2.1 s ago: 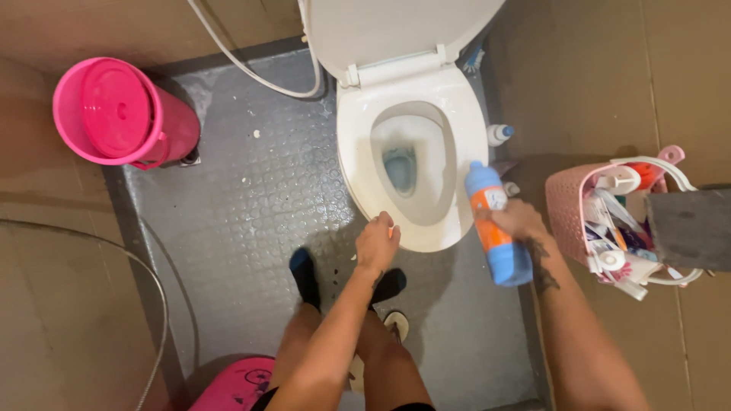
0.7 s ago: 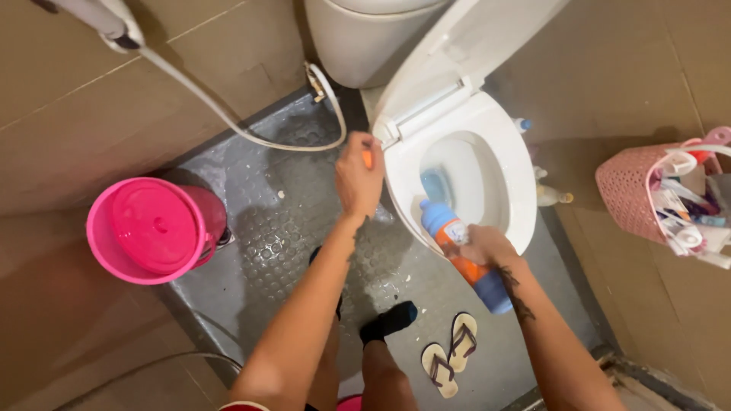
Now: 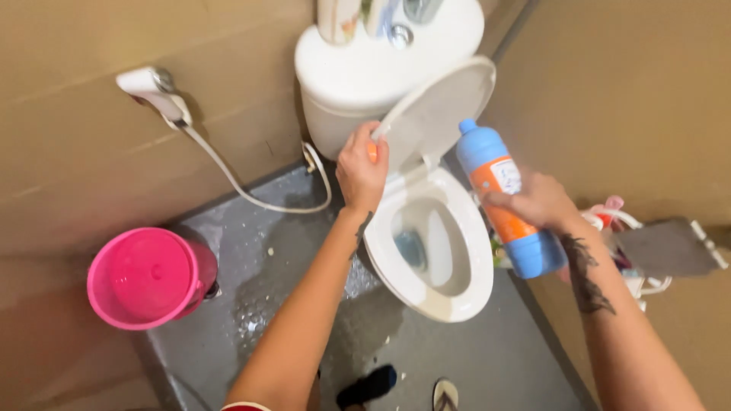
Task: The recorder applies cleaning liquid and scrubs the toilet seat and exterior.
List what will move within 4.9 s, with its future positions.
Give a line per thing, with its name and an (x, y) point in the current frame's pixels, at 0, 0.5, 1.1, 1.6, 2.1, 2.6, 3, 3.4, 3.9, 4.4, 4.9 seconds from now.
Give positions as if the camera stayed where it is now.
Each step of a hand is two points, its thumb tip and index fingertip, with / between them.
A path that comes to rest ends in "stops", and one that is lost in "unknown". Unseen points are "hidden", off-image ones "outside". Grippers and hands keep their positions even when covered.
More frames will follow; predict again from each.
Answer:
blue cleaner bottle with orange label: (508, 201) (463, 215) (486, 193) (486, 185) (479, 209) (488, 209) (521, 182) (505, 203) (503, 208) (470, 225) (476, 306)
small orange bottle cap: (372, 151) (375, 147) (385, 148) (376, 155) (380, 138) (379, 139) (378, 140) (380, 141) (378, 142) (380, 146) (420, 228)
white toilet lid: (434, 115) (442, 106) (437, 112) (435, 105) (445, 92) (445, 98) (443, 99) (448, 99) (448, 102) (451, 106) (477, 175)
left hand: (380, 136)/(373, 123) (379, 138)/(375, 122) (391, 139)/(385, 125) (383, 144)/(377, 133) (390, 124)/(382, 120) (389, 125)/(380, 123) (390, 127)/(380, 121) (392, 126)/(381, 121) (394, 127)/(385, 121) (400, 133)/(393, 126) (435, 219)/(432, 214)
right hand: (489, 199)/(498, 178) (446, 220)/(468, 197) (468, 194)/(485, 168) (466, 186)/(492, 165) (461, 210)/(484, 190) (469, 208)/(496, 196) (502, 182)/(530, 175) (484, 198)/(516, 204) (482, 205)/(509, 205) (454, 223)/(479, 214) (464, 299)/(485, 298)

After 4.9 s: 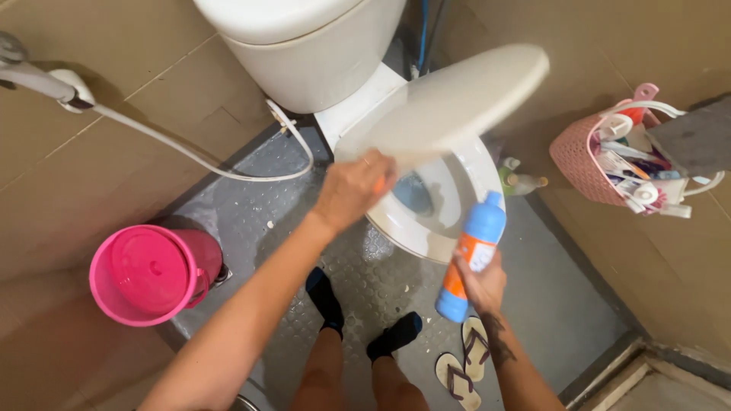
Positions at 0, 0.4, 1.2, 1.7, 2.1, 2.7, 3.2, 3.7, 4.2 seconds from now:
blue cleaner bottle with orange label: (472, 258) (527, 311) (508, 325) (465, 279) (414, 241) (393, 194) (414, 152) (408, 143) (429, 171)
small orange bottle cap: (379, 184) hidden hidden outside outside outside hidden hidden hidden
white toilet lid: (443, 108) (439, 175) (421, 170) stops
left hand: (390, 171)/(384, 166) (439, 252)/(445, 249) (407, 229)/(403, 207) outside outside (319, 148)/(317, 139) (356, 173)/(351, 161) (357, 177)/(353, 165) (363, 179)/(358, 170)
right hand: (457, 253)/(483, 248) (510, 305)/(537, 308) (492, 322)/(524, 314) (446, 286)/(481, 266) (392, 246)/(428, 226) (371, 201)/(411, 181) (388, 145)/(427, 144) (377, 127)/(395, 141) (405, 159)/(438, 162)

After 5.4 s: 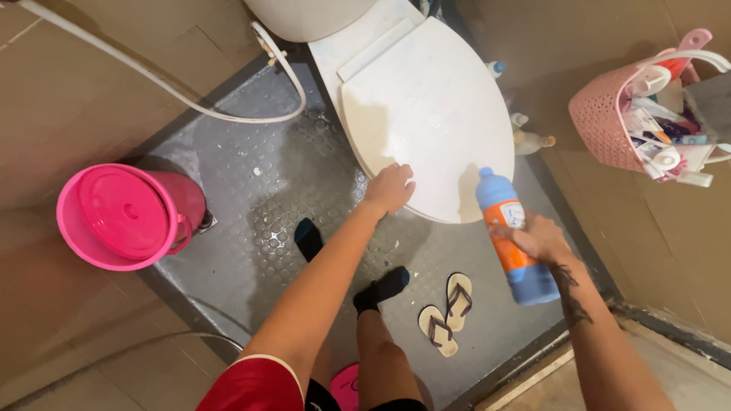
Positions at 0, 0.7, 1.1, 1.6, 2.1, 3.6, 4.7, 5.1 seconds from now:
blue cleaner bottle with orange label: (514, 237) (529, 287) (479, 273) (351, 263) (316, 247) (333, 135) (329, 142) (324, 137)
left hand: (412, 181)/(408, 175) (429, 209)/(424, 202) (470, 250)/(453, 232) (356, 273)/(344, 240) (318, 252)/(311, 224) (332, 157)/(319, 142) (321, 164)/(312, 156) (310, 154)/(305, 143)
right hand: (493, 231)/(510, 222) (513, 280)/(524, 272) (464, 280)/(485, 258) (335, 277)/(361, 242) (303, 261)/(318, 236) (329, 128)/(333, 130) (327, 135)/(332, 136) (333, 121)/(330, 122)

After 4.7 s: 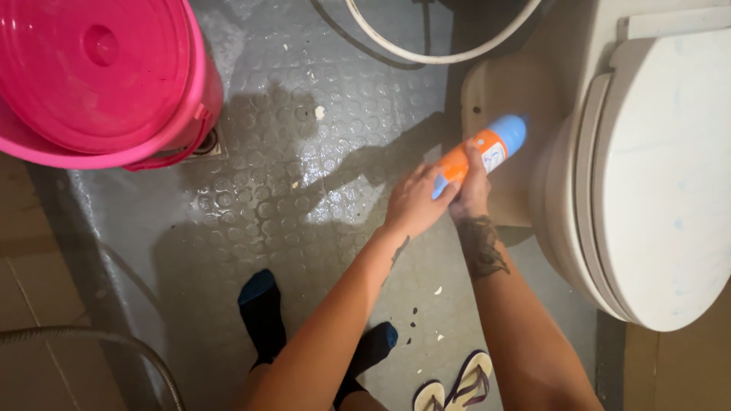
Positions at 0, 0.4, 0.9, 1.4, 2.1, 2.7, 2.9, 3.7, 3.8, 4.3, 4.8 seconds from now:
blue cleaner bottle with orange label: (474, 158) (487, 150) (477, 157) (465, 195) (472, 245) (469, 287) (464, 292) (440, 333) (445, 346) (447, 376) (448, 377)
left hand: (457, 186)/(437, 162) (475, 168)/(466, 144) (465, 171)/(457, 160) (459, 206)/(444, 203) (457, 254)/(437, 240) (465, 285)/(448, 275) (466, 292)/(448, 281) (441, 320)/(427, 302) (452, 334)/(434, 314) (451, 357)/(423, 345) (465, 355)/(444, 350)
right hand: (473, 146)/(463, 149) (503, 134)/(485, 131) (485, 139)/(471, 136) (462, 173)/(453, 175) (465, 232)/(459, 232) (464, 267)/(459, 273) (457, 275)/(454, 281) (441, 336)/(451, 337) (444, 347)/(454, 346) (461, 382)/(457, 370) (457, 400)/(455, 374)

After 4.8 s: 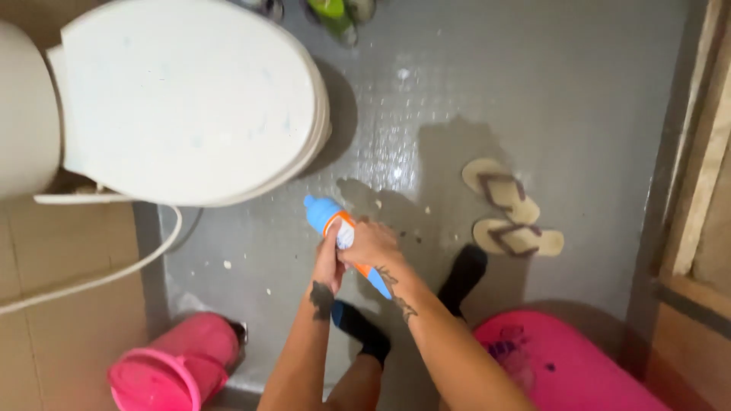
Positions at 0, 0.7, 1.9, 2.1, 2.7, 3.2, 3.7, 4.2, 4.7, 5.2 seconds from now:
blue cleaner bottle with orange label: (349, 243) (340, 216) (356, 207) (356, 200) (372, 190) (426, 177) (446, 157) (427, 141) (406, 126) (360, 111)
left hand: (336, 223)/(351, 226) (328, 204)/(337, 205) (341, 193)/(353, 198) (344, 184)/(353, 189) (358, 179)/(369, 181) (411, 169)/(414, 166) (428, 150)/(437, 146) (408, 135)/(418, 132) (386, 118)/(399, 124) (339, 108)/(349, 107)
right hand: (341, 257)/(355, 234) (341, 232)/(344, 202) (355, 220)/(357, 204) (351, 211)/(357, 191) (367, 204)/(375, 180) (431, 193)/(432, 168) (443, 174)/(447, 151) (432, 159)/(428, 131) (413, 140)/(406, 113) (367, 120)/(355, 100)

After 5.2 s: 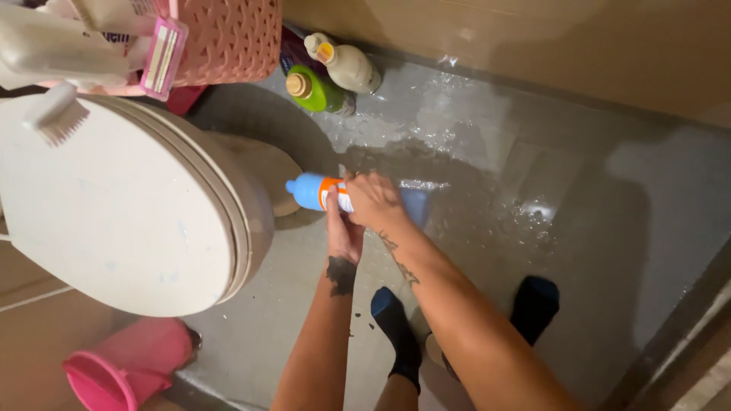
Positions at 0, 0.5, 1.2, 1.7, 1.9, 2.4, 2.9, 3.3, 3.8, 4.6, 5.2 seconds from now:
blue cleaner bottle with orange label: (355, 198) (316, 172) (301, 153) (329, 163) (348, 170) (391, 194) (397, 227) (425, 265) (455, 324) (299, 381) (207, 388)
left hand: (330, 192)/(348, 185) (285, 169)/(305, 158) (270, 155)/(289, 135) (301, 161)/(321, 149) (314, 167)/(335, 155) (365, 185)/(387, 179) (376, 216)/(395, 215) (424, 253)/(423, 246) (473, 340)/(437, 309) outside/(254, 352) outside/(181, 362)
right hand: (357, 213)/(353, 183) (314, 178)/(308, 159) (294, 148)/(293, 141) (334, 167)/(325, 149) (345, 176)/(339, 156) (387, 212)/(390, 187) (390, 247)/(398, 213) (426, 290)/(440, 253) (466, 354)/(475, 290) (327, 398)/(327, 331) (235, 406)/(224, 348)

